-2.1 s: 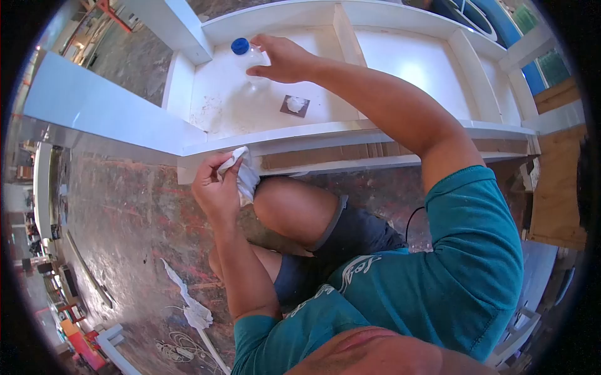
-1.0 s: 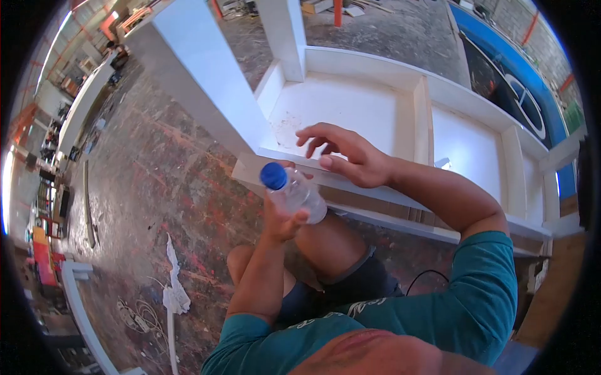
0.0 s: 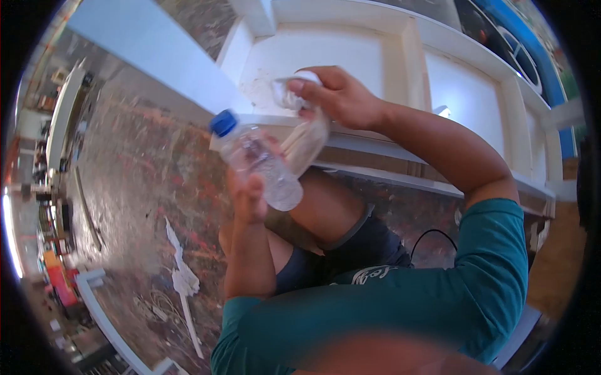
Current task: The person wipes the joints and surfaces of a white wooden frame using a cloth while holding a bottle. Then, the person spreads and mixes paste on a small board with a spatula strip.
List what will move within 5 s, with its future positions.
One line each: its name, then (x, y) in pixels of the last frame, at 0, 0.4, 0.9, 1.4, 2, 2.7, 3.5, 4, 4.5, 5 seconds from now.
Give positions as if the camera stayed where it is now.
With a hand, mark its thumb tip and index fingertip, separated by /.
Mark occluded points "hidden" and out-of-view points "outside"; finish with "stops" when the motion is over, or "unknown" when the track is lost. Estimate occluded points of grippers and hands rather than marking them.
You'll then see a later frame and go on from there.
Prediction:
clear plastic bottle with blue cap: (258, 162) (296, 166) (301, 169) (291, 171) (285, 172) (279, 172) (192, 174) (204, 161) (219, 156) (228, 147)
white wiping cloth: (302, 127) (313, 132) (314, 129) (312, 123) (312, 123) (310, 123) (378, 60) (298, 91) (327, 70) (329, 68)
left hand: (253, 182)/(259, 135) (294, 172)/(296, 141) (287, 165)/(309, 150) (266, 152)/(303, 156) (259, 150)/(299, 152) (255, 150)/(296, 151) (179, 172)/(185, 150) (213, 156)/(200, 149) (234, 154)/(216, 145) (244, 147)/(227, 137)
right hand: (290, 89)/(285, 99) (288, 101)/(274, 108) (289, 97)/(280, 102) (289, 91)/(285, 94) (290, 92)/(286, 93) (290, 92)/(287, 94) outside (240, 88)/(248, 86) (247, 99)/(256, 93) (242, 100)/(245, 91)

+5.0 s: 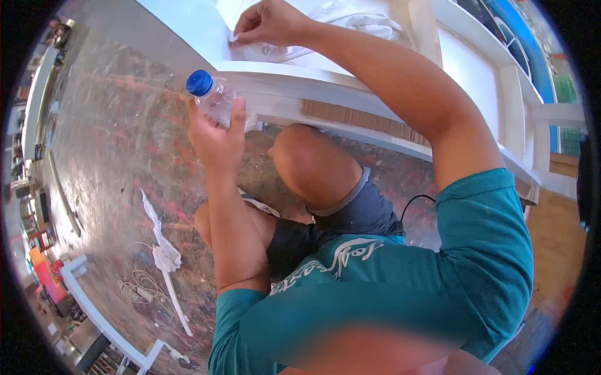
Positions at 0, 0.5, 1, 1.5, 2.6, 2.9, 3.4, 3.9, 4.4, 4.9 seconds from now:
clear plastic bottle with blue cap: (219, 99) (231, 100) (235, 101) (235, 100) (237, 99) (239, 97) (240, 96) (239, 96) (257, 101) (271, 106)
white wiping cloth: (340, 21) (348, 22) (349, 25) (350, 28) (348, 27) (349, 27) (348, 24) (351, 27) (344, 26) (344, 27)
left hand: (240, 98)/(218, 87) (253, 99)/(222, 85) (255, 102)/(225, 87) (259, 100)/(227, 86) (264, 97)/(229, 86) (264, 98)/(230, 86) (264, 95)/(228, 80) (267, 94)/(230, 80) (279, 101)/(244, 79) (296, 111)/(260, 82)
right hand: (235, 47)/(239, 38) (238, 56)/(238, 45) (234, 42)/(237, 40) (239, 50)/(242, 44) (239, 46)/(244, 41) (240, 45)/(246, 44) (233, 42)/(235, 37) (240, 50)/(245, 44) (234, 46)/(239, 40) (232, 62)/(224, 59)

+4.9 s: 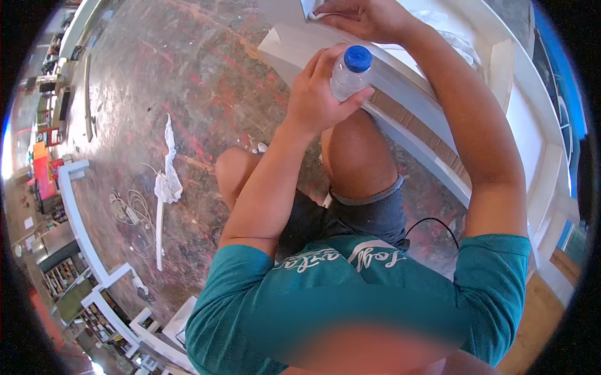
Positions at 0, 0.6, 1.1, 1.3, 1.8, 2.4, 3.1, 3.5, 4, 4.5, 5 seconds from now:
clear plastic bottle with blue cap: (349, 77) (353, 78) (355, 78) (356, 79) (357, 79) stops
white wiping cloth: (446, 39) (441, 35) (440, 37) (442, 38) (402, 46) (441, 42) (441, 40) (441, 40) (443, 41) stops
left hand: (370, 93)/(348, 50) (371, 95)/(351, 53) (375, 96)/(354, 52) (374, 97)/(353, 53) (377, 97)/(355, 53) (378, 94)/(359, 53) stops
right hand: (329, 21)/(322, 14) (328, 20)/(317, 17) (323, 22)/(315, 17) (322, 22)/(315, 18) outside (334, 12)/(335, 9) (335, 2)/outside outside (337, 12)/(337, 8) outside outside

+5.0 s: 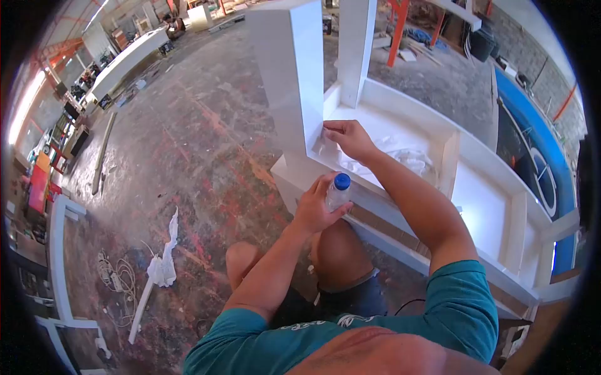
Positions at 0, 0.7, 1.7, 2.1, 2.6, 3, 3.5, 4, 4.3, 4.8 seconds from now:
white wiping cloth: (394, 158) (328, 99) (322, 121) (320, 137) (320, 109) (319, 144) (317, 121) (343, 155) (361, 169) (339, 160)
right hand: (326, 133)/(322, 124) (327, 9)/outside (324, 51)/(323, 37) (326, 85)/(325, 71) (335, 14)/(326, 4) (328, 104)/(325, 92) (329, 46)/(327, 28) (334, 140)/(318, 131) (331, 152)/(319, 149) (334, 147)/(321, 138)

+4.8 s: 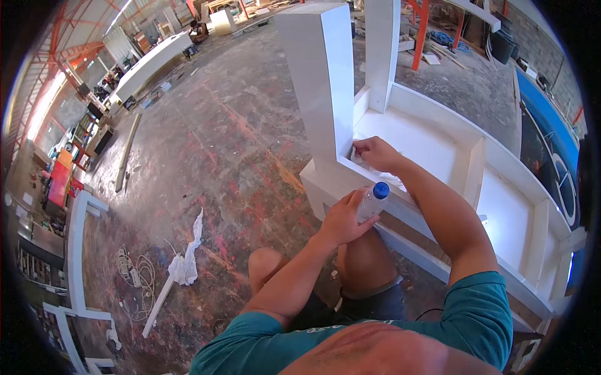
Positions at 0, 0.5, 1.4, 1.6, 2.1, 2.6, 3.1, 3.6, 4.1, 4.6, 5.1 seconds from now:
clear plastic bottle with blue cap: (372, 202) (376, 204) (377, 203) (377, 203) (377, 203) (377, 203) (377, 204) (375, 203) (377, 203) (378, 203) (393, 229)
white wiping cloth: (368, 166) (367, 158) (369, 161) (365, 154) (369, 162) (361, 152) (363, 155) (362, 153) (367, 161) (361, 153) (369, 163)
left hand: (376, 217)/(368, 188) (377, 218)/(369, 189) (379, 219)/(369, 189) (379, 219)/(368, 190) (379, 218)/(369, 190) (378, 219)/(368, 189) (377, 219)/(369, 189) (377, 218)/(367, 190) (378, 218)/(368, 190) (378, 219)/(368, 190) (384, 241)/(388, 212)
right hand: (364, 153)/(350, 143) (362, 140)/(350, 128) (366, 152)/(353, 138) (367, 140)/(352, 116) (368, 149)/(350, 134) (365, 139)/(351, 119) (363, 145)/(350, 125) (358, 137)/(351, 116) (360, 150)/(350, 136) (359, 139)/(353, 122) (356, 150)/(353, 138)

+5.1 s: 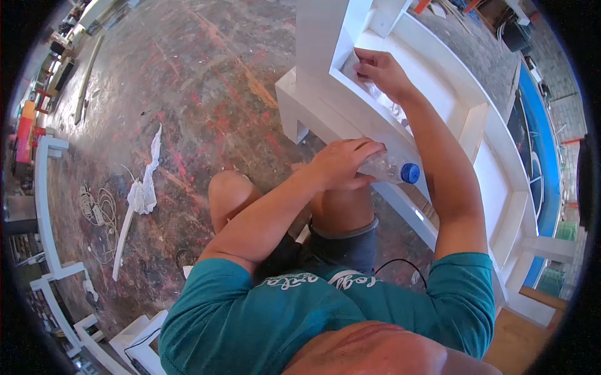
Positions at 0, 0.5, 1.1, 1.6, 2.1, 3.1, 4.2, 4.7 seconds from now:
white wiping cloth: (366, 84) (365, 78) (366, 86) (385, 106) (389, 108) stops
right hand: (355, 66)/(351, 52) (361, 54)/(353, 39) (357, 70)/(347, 56) (352, 77)/(343, 65) stops

